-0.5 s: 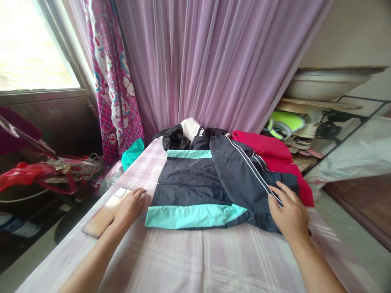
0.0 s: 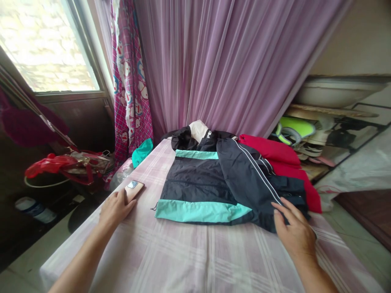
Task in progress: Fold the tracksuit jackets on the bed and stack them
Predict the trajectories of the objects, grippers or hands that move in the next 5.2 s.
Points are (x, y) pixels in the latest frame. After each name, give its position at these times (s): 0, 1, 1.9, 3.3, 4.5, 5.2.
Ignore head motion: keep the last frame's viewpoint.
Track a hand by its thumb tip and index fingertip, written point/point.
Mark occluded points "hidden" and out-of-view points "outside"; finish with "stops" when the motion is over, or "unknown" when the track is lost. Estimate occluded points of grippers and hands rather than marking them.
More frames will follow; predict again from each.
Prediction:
smartphone with gold back: (126, 195) (192, 188) stops
left hand: (134, 199)/(126, 195) (184, 182)/(200, 186) stops
right hand: (277, 210)/(272, 203) (194, 218)/(191, 203) (190, 203)/(186, 192) (203, 204)/(198, 194) (213, 207)/(208, 197) (207, 200)/(202, 191)

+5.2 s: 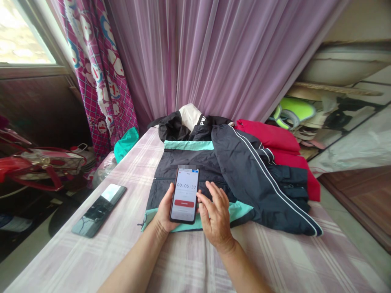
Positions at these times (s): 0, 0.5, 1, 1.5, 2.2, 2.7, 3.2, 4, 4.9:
smartphone with gold back: (185, 195) (185, 195) (185, 194) (186, 194) (186, 195) (187, 195) (135, 199) (106, 202) (99, 208)
left hand: (175, 183)/(196, 185) (175, 184)/(196, 187) (176, 184)/(199, 187) (176, 183)/(200, 187) (175, 185)/(198, 188) (176, 184)/(198, 188) (124, 188)/(145, 182) (116, 202)/(105, 196) (165, 213)/(165, 203)
right hand: (203, 205)/(197, 195) (200, 207)/(193, 196) (203, 214)/(194, 201) (203, 216)/(194, 205) (203, 217)/(194, 204) (205, 215)/(197, 200) (229, 235)/(222, 221) (238, 240)/(232, 227) (287, 208)/(284, 210)

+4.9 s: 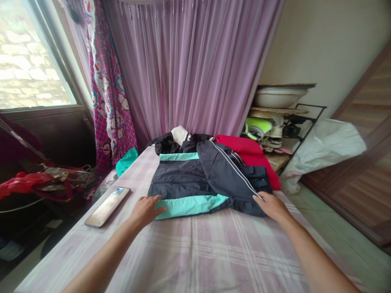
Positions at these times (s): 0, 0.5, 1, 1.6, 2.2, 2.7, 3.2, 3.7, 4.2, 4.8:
navy tracksuit jacket with teal panels: (208, 181) (207, 201) (205, 191) (204, 193) (205, 192) (204, 196) (199, 193) (203, 193) stops
left hand: (160, 204)/(160, 199) (154, 203)/(153, 205) (157, 195)/(158, 195) (172, 196)/(169, 198) (166, 176)/(165, 174) unknown
right hand: (253, 195)/(253, 198) (248, 212)/(247, 212) (246, 192)/(248, 190) (227, 154)/(229, 154) (237, 170)/(245, 163) (239, 170)/(240, 169) (247, 186)/(248, 187) (258, 212)/(256, 210) (228, 205)/(224, 194) (218, 202)/(218, 191)

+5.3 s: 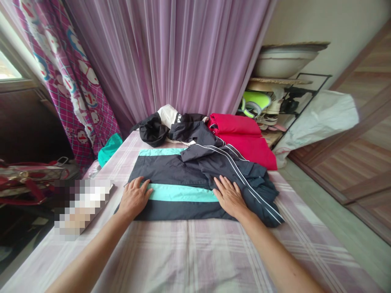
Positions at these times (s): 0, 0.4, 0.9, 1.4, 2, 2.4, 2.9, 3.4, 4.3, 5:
left hand: (150, 189)/(150, 182) (142, 190)/(139, 188) (171, 197)/(173, 184) (174, 201)/(176, 186) (174, 197)/(175, 186) (201, 150)/(204, 144) (199, 149)/(199, 147) (145, 178)/(148, 179) (128, 211)/(138, 205) (170, 195)/(168, 181)
right hand: (215, 189)/(214, 179) (218, 187)/(215, 179) (209, 192)/(206, 180) (223, 190)/(221, 179) (230, 189)/(227, 180) (230, 189)/(226, 180) (236, 187)/(238, 172) (246, 196)/(236, 186) (255, 205)/(242, 203) (185, 192)/(187, 180)

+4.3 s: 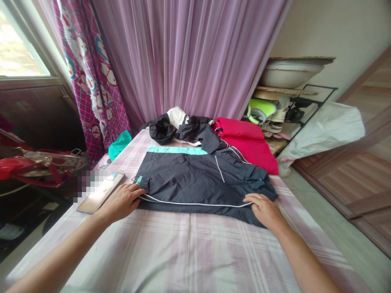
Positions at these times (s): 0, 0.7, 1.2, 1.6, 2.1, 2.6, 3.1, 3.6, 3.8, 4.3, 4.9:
left hand: (137, 198)/(146, 194) (175, 189)/(173, 176) (167, 178)/(167, 173) (167, 174)/(166, 170) (180, 185)/(178, 174) (171, 186)/(168, 175) (168, 188)/(168, 176) (168, 189)/(167, 177) (167, 189)/(167, 178) (158, 186)/(156, 177) (146, 182)/(139, 180)
right hand: (255, 204)/(242, 202) (189, 187)/(191, 177) (237, 194)/(236, 189) (238, 193)/(238, 190) (184, 182)/(185, 173) (231, 187)/(228, 179) (216, 195)/(215, 183) (259, 193)/(252, 191) (268, 203)/(265, 205) (257, 194)/(257, 192) (242, 192)/(244, 194)

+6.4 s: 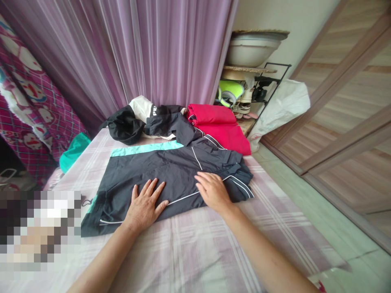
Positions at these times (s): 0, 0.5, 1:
right hand: (201, 182)/(196, 176) (255, 188)/(254, 192) (242, 185)/(235, 177)

